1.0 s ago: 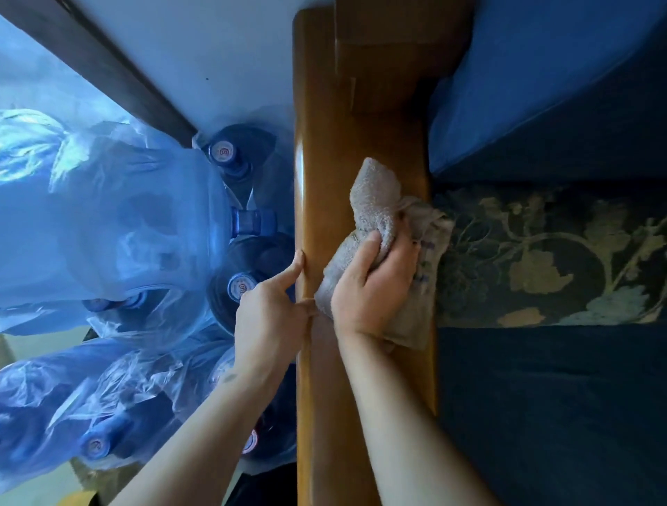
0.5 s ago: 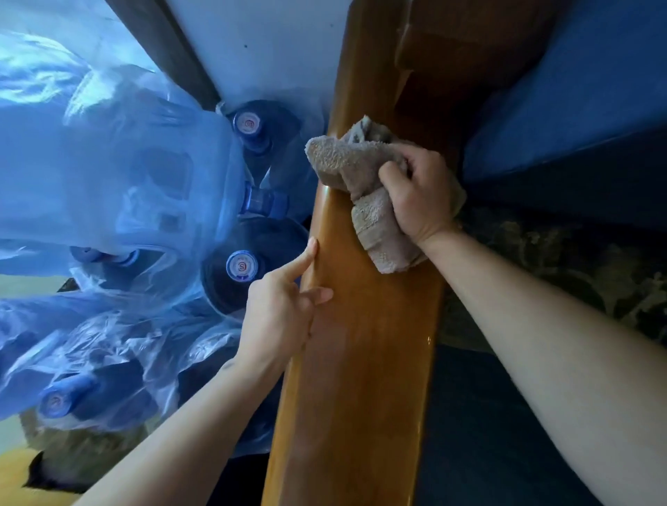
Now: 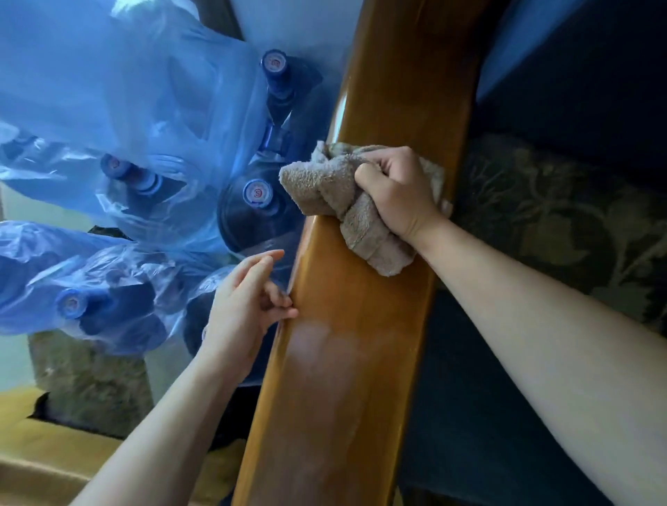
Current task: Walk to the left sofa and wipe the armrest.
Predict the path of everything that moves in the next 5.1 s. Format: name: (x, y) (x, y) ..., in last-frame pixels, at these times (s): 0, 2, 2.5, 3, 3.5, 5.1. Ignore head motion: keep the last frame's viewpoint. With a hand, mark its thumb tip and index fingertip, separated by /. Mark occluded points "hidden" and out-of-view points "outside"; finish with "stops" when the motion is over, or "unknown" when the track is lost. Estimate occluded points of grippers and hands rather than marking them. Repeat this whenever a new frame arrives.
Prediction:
gray-beige towel: (360, 200) hidden hidden (338, 502) (290, 466) (376, 59)
left hand: (271, 257)/(285, 252) (178, 453)/(188, 442) (205, 449)/(217, 435) (201, 465)/(212, 452) (205, 465)/(216, 454) (349, 249)/(318, 161)

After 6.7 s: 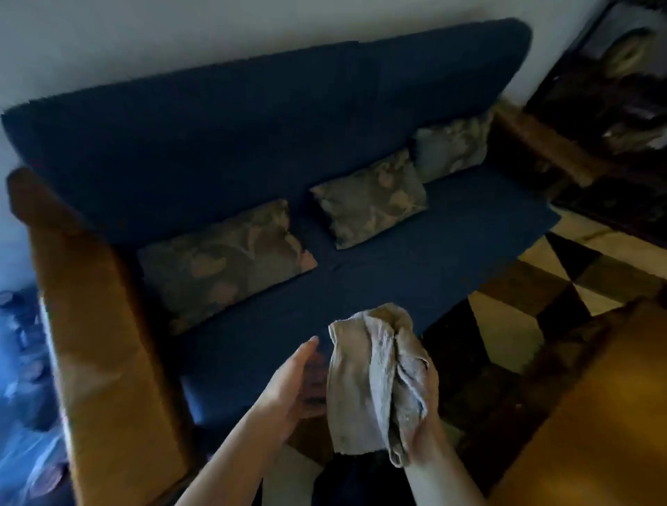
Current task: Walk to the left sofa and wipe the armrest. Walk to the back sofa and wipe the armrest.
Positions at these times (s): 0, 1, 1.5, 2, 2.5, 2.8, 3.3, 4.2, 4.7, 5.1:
gray-beige towel: hidden outside outside outside (650, 166) (619, 150) (602, 155) (558, 140) (543, 130) (532, 120)
left hand: (320, 340)/(332, 361) outside outside outside (619, 152)/(620, 152) (590, 155)/(594, 155) (585, 152)/(581, 153) (531, 136)/(521, 126) (525, 135)/(503, 115) (526, 132)/(505, 112)

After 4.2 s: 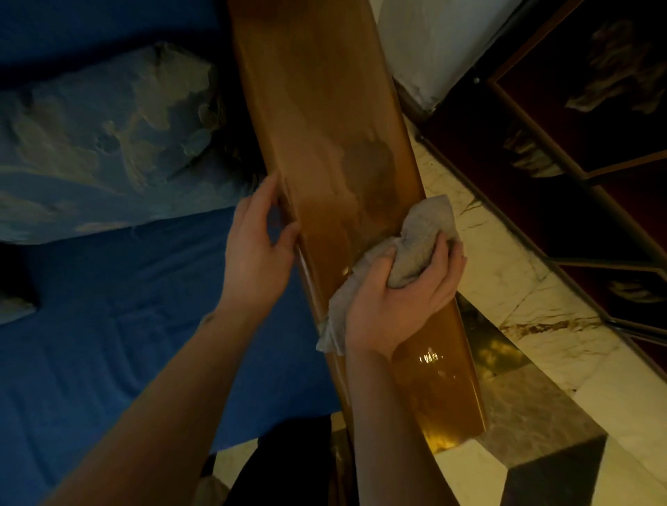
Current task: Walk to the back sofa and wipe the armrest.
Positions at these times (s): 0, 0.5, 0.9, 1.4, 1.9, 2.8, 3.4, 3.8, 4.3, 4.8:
gray-beige towel: (390, 267) (375, 197) (366, 136) (354, 116) (350, 88) (316, 46) (327, 154) (350, 214) (378, 285) (395, 379)
left hand: (295, 225)/(276, 171) (300, 200)/(267, 73) (304, 190)/(266, 67) (304, 188)/(259, 63) (305, 194)/(254, 61) (304, 194)/(236, 64) (302, 215)/(283, 131) (308, 260)/(308, 199) (341, 333)/(351, 284) (360, 415)/(371, 365)
right hand: (388, 250)/(435, 236) (382, 174)/(430, 167) (374, 113)/(418, 106) (353, 100)/(400, 77) (333, 71)/(367, 29) (326, 63)/(293, 22) (329, 177)/(294, 148) (350, 233)/(313, 207) (378, 301)/(341, 276) (400, 394)/(366, 361)

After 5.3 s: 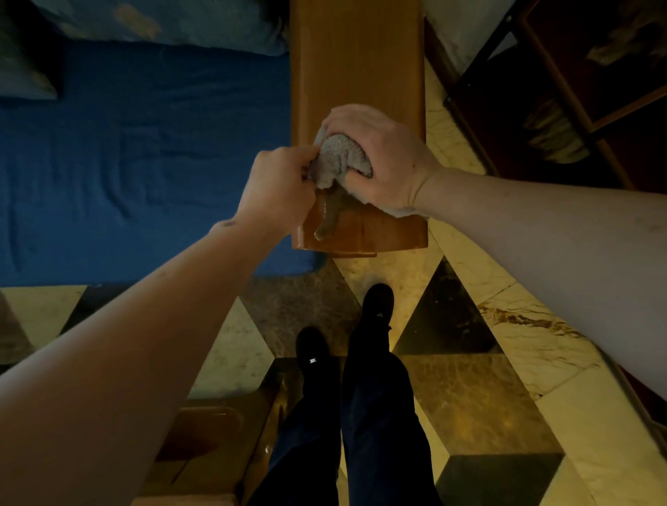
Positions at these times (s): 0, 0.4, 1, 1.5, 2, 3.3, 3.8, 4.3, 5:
gray-beige towel: (347, 164) (347, 162) (313, 96) (311, 167) (308, 250) (363, 13) outside outside (352, 216)
left hand: (305, 171)/(327, 159) (307, 174)/(328, 159) (307, 128)/(297, 103) (249, 213)/(248, 195) (233, 260)/(278, 261) (263, 75)/(266, 65) (346, 11)/outside (350, 11)/outside (276, 203)/(284, 167)
right hand: (342, 173)/(328, 136) (346, 175)/(328, 141) (317, 96)/(294, 69) unknown

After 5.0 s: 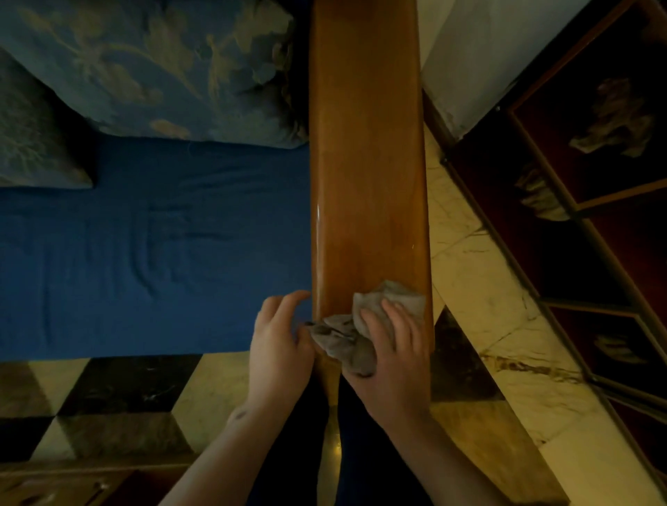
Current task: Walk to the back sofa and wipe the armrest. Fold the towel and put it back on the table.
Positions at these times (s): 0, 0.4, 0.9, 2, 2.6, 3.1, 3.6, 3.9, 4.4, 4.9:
gray-beige towel: (367, 329) (399, 227) outside outside hidden hidden hidden hidden hidden outside
left hand: (301, 321)/(308, 290) (352, 237)/(341, 164) (347, 187)/(336, 108) outside unknown
right hand: (339, 367)/(362, 309) (379, 252)/(413, 205) outside outside unknown

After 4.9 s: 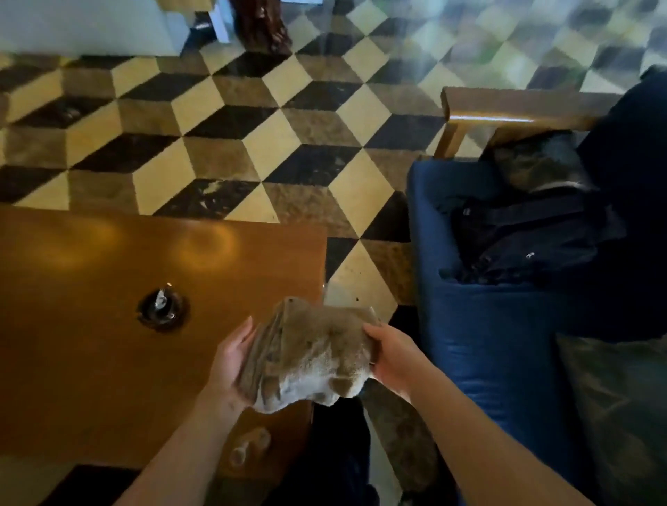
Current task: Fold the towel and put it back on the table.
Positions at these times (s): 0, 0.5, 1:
gray-beige towel: (311, 353) (289, 301) (290, 305)
left hand: (270, 320)/(300, 327) (245, 299)/(270, 292) (263, 326)/(271, 312)
right hand: (364, 331)/(355, 324) (311, 265)/(306, 268) (292, 277)/(282, 281)

